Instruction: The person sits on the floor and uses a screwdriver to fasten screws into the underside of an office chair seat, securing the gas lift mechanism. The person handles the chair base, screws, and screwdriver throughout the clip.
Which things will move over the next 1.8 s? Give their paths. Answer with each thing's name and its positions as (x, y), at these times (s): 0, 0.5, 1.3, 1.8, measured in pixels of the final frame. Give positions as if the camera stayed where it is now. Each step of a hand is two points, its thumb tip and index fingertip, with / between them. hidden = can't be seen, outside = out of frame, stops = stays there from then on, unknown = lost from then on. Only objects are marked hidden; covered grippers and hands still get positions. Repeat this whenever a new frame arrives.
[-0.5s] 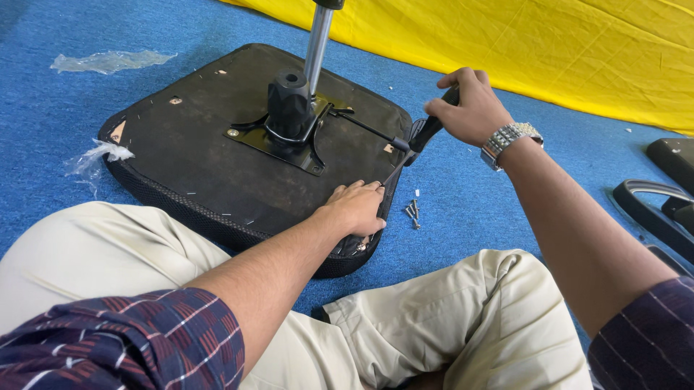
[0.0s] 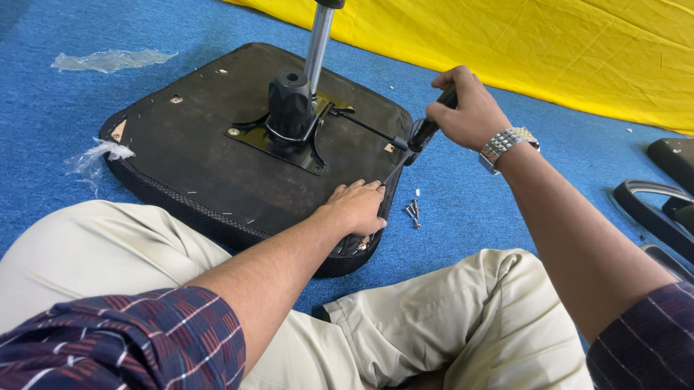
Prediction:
right hand: (425, 108)/(439, 81) (416, 104)/(453, 101) (437, 86)/(444, 70) (435, 89)/(440, 76)

